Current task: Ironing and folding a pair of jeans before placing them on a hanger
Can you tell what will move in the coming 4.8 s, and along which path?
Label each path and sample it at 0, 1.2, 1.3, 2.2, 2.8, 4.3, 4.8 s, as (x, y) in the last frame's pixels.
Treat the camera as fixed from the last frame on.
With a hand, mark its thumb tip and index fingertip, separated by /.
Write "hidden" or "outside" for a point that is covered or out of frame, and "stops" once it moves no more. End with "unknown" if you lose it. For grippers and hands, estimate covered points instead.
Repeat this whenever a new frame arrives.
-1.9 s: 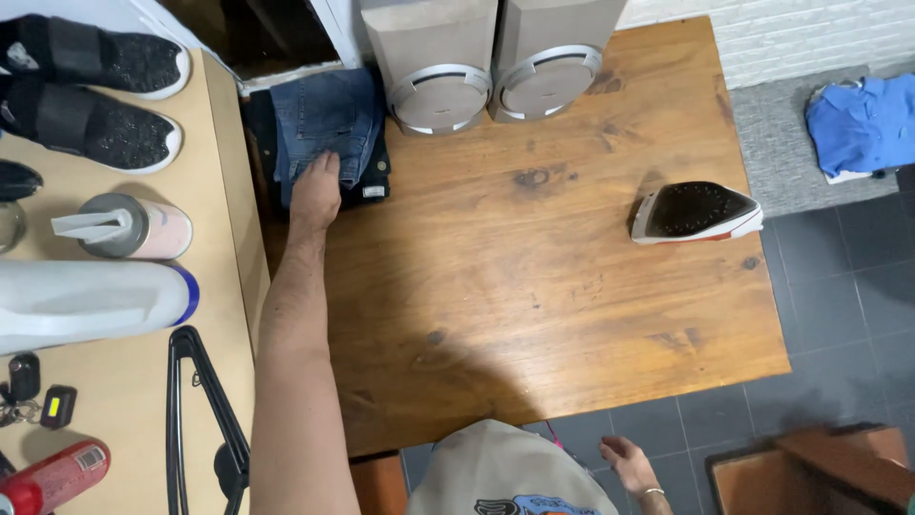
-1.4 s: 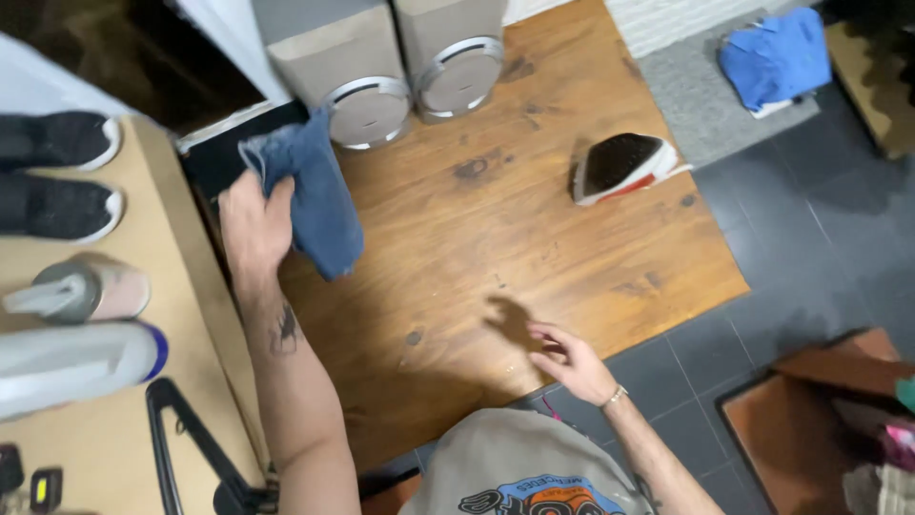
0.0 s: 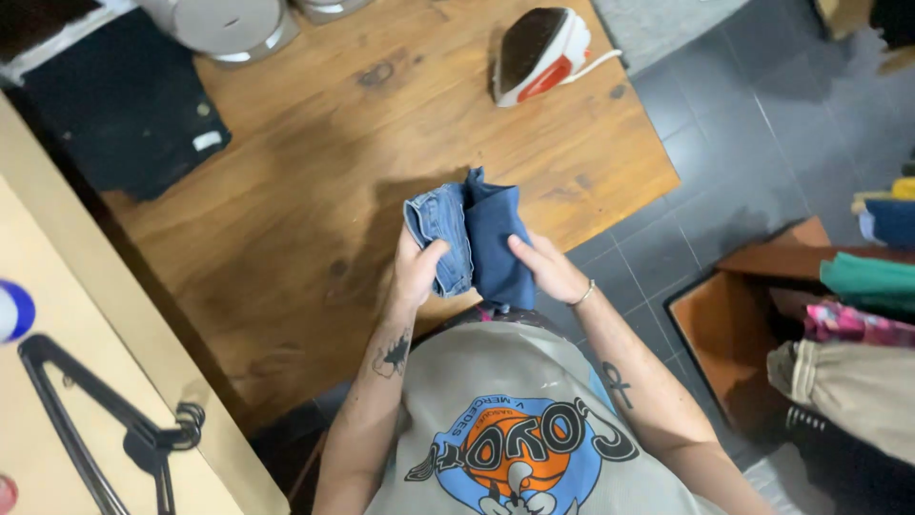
blue jeans: (472, 240) (462, 218) (460, 218) (428, 248) (437, 241) (476, 243) (476, 243)
left hand: (451, 242)/(437, 210) (379, 281)/(343, 292) (377, 281)/(342, 289) (281, 330)/(260, 334) (364, 291)/(346, 285) unknown
right hand: (505, 234)/(497, 251) (473, 263)/(463, 235) (474, 253)/(472, 238) (608, 192)/(592, 181) (537, 233)/(542, 209) (586, 209)/(610, 160) (596, 193)/(617, 156)

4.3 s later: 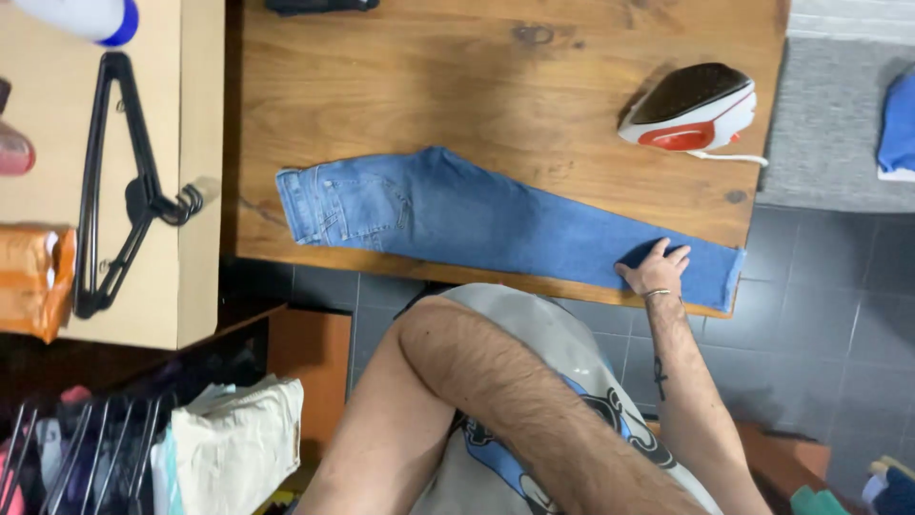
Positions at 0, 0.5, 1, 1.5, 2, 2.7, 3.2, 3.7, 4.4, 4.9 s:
red and white iron: (692, 110) (692, 110) (692, 110) (697, 104) (681, 99) (466, 210) (476, 195) (473, 202) (470, 203) (454, 187)
right hand: (615, 268)/(668, 242) (634, 261)/(677, 243) (696, 169)/(727, 146) (692, 133)/(707, 114) (674, 123)/(711, 115) (450, 210)/(462, 181) (448, 196)/(467, 166) (451, 206)/(459, 173) (446, 203)/(461, 173) (428, 194)/(441, 160)

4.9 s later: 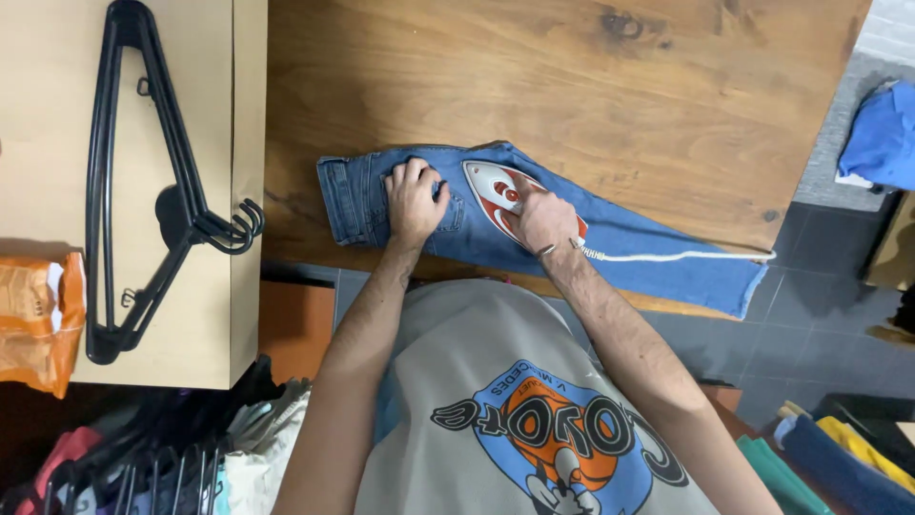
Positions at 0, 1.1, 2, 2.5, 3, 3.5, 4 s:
red and white iron: (515, 202) (540, 230) (529, 240) (527, 246) (525, 231) (525, 215) (543, 207)
left hand: (442, 190)/(436, 185) (442, 239)/(441, 212) (438, 236)/(438, 219) (440, 221)/(432, 221) (447, 191)/(427, 204) (437, 184)/(424, 197) (439, 187)/(426, 198)
right hand: (502, 217)/(514, 178) (532, 246)/(530, 212) (522, 259)/(517, 224) (522, 263)/(517, 228) (505, 240)/(518, 208) (512, 212)/(534, 186) (532, 205)/(559, 182)

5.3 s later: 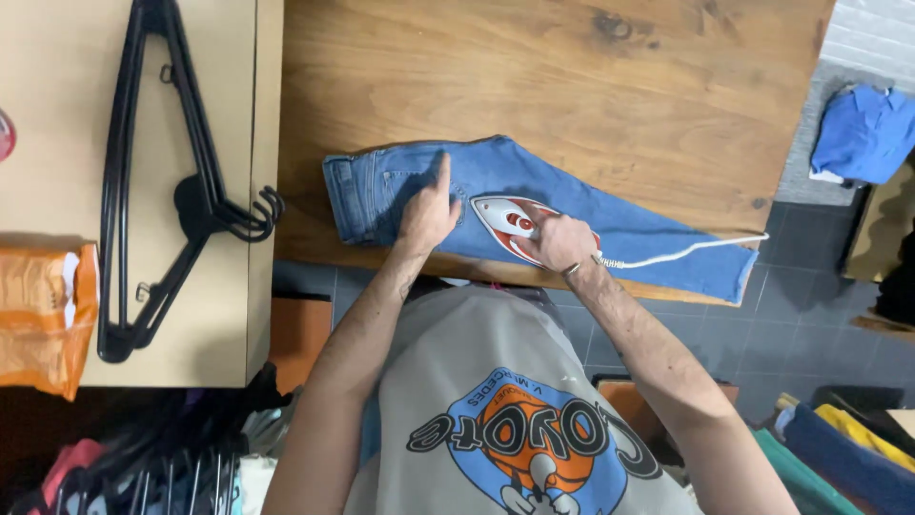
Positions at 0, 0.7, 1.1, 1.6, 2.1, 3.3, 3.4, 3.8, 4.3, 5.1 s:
red and white iron: (529, 230) (547, 204) (552, 220) (582, 215) (601, 227) (543, 196) (550, 192) (584, 201) (584, 217) (540, 232)
left hand: (456, 203)/(442, 153) (467, 199)/(465, 159) (471, 184)/(465, 158) (484, 215)/(462, 158) (481, 224)/(465, 157) (474, 228)/(463, 156) (474, 229)/(462, 156) (474, 228)/(462, 158) (475, 211)/(462, 155) (452, 184)/(462, 150)
right hand: (518, 237)/(522, 205) (534, 217)/(543, 194) (545, 240)/(557, 238) (572, 219)/(583, 193) (586, 237)/(591, 213) (531, 196)/(544, 165) (539, 192)/(554, 160) (576, 196)/(595, 168) (580, 226)/(583, 189) (531, 260)/(513, 228)

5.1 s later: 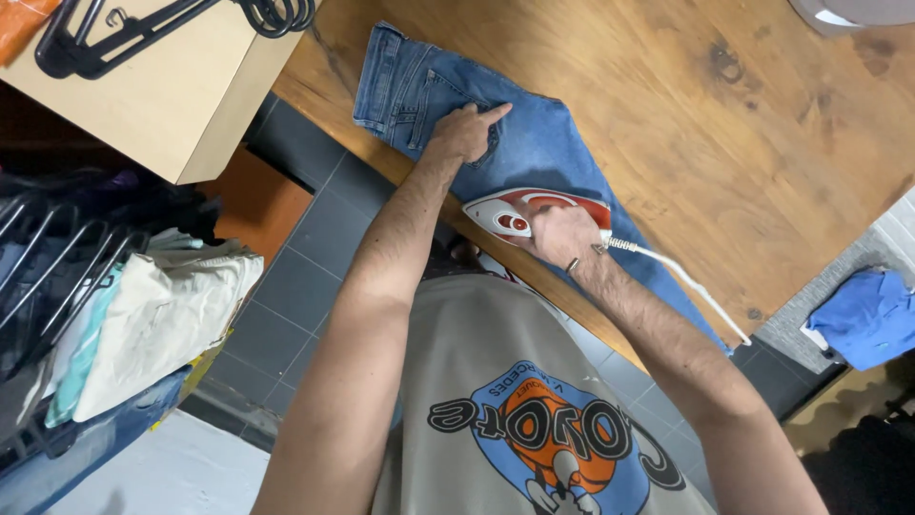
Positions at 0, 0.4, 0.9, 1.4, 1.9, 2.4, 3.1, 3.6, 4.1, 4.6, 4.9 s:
red and white iron: (536, 220) (533, 219) (533, 215) (543, 231) (579, 251) (563, 214) (563, 203) (554, 193) (576, 239) (625, 277) (652, 321)
left hand: (481, 132)/(508, 107) (484, 135)/(504, 106) (443, 139)/(445, 90) (443, 137)/(445, 91) (489, 161)/(484, 144) (488, 181)/(475, 148) (486, 180)/(473, 145) (485, 178)/(472, 145) (485, 177)/(474, 148) (479, 177)/(468, 145) (471, 173)/(460, 141)
right hand: (513, 241)/(514, 203) (507, 234)/(517, 196) (510, 224)/(517, 185) (520, 242)/(525, 205) (574, 262)/(588, 227) (557, 217)/(577, 191) (555, 204)/(576, 179) (543, 191)/(562, 163) (573, 245)/(592, 216) (618, 280)/(636, 259) (648, 328)/(666, 310)

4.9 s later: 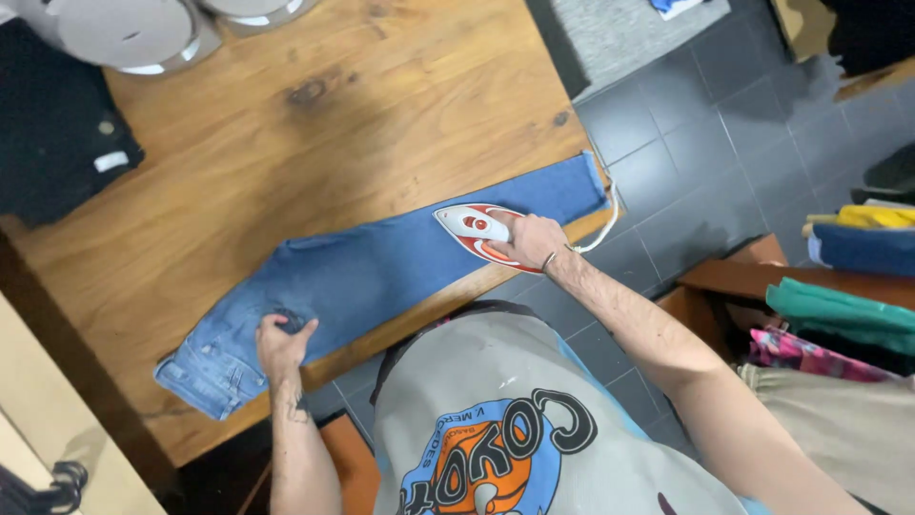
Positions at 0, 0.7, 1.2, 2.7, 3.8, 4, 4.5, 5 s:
red and white iron: (492, 235) (651, 205) (534, 254) (435, 250) (489, 229) (510, 220) (482, 238) (521, 209)
left hand: (315, 322)/(285, 320) (311, 306)/(293, 315) (311, 282)/(305, 295) (315, 260)/(315, 298) (309, 262)/(306, 305) stops
right hand: (492, 244)/(490, 214) (654, 202)/(658, 216) (530, 253)/(538, 256) (435, 226)/(433, 237) (492, 202)/(486, 215) (517, 191)/(513, 205) (482, 215)/(482, 227) (531, 183)/(532, 196)

